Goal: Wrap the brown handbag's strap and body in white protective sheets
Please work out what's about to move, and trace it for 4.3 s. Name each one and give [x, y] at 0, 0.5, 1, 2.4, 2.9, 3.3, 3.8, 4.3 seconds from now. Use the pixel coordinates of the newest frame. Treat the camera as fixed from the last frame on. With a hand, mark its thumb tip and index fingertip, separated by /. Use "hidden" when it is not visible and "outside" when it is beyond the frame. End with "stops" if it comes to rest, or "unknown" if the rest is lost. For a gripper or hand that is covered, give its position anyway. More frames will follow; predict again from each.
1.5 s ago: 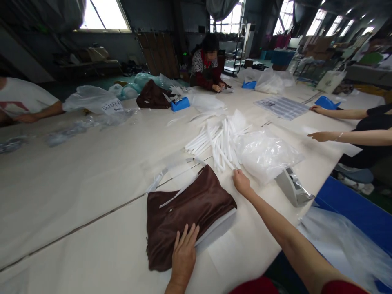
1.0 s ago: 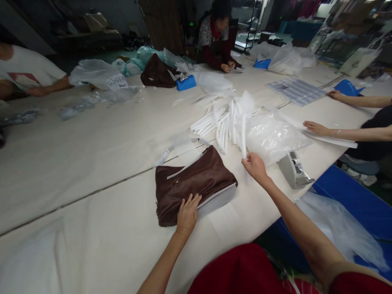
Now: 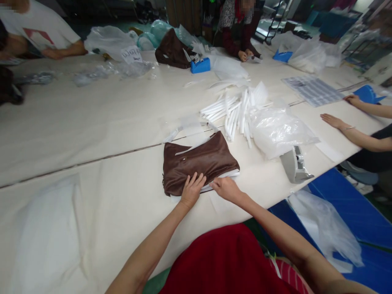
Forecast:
folded white protective strip: [224, 176] [209, 191] hidden hidden [220, 182] stops
translucent white wrapping sheet: [220, 202] [220, 202] [220, 202] [206, 165] stops
left hand: [196, 186]/[206, 177] [205, 189]/[208, 180] [202, 190]/[211, 180] [205, 192]/[204, 183] [203, 190]/[209, 181] [204, 193]/[209, 180] [202, 190]/[209, 181] [197, 195]/[209, 183]
right hand: [208, 182]/[212, 186] [221, 198]/[212, 186] [216, 169]/[211, 167] [221, 172]/[204, 176] [229, 192]/[221, 185] [240, 198]/[230, 189] [228, 204]/[216, 204] [214, 191]/[211, 191]

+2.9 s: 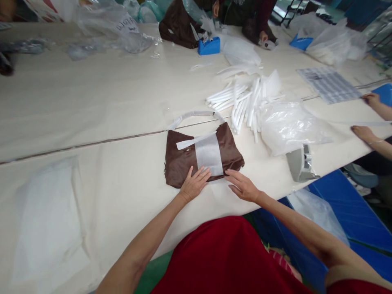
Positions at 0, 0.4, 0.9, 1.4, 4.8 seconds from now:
left hand: [205, 182]/[211, 174] [206, 185]/[211, 173] [204, 182]/[211, 173] [199, 187]/[211, 175] unknown
right hand: [232, 186]/[223, 179] [241, 193]/[232, 182] [229, 197]/[217, 196] [216, 184]/[213, 184] [309, 183]/[312, 186]

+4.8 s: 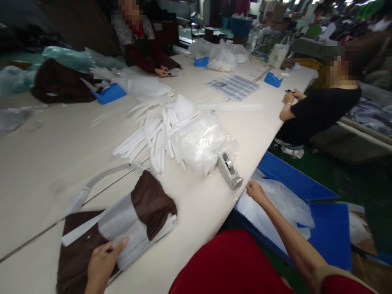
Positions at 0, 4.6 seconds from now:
right hand: [247, 190]/[249, 192] [208, 203]/[215, 206]

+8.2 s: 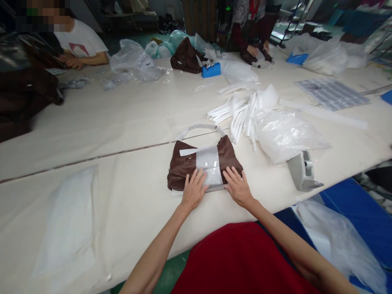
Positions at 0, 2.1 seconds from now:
brown handbag: [205, 166] [282, 129]
translucent white wrapping sheet: [209, 167] [307, 135]
piece of clear tape: [209, 171] [314, 145]
left hand: [205, 185]/[205, 173] [264, 108]/[259, 106]
right hand: [227, 185]/[224, 173] [338, 152]/[330, 146]

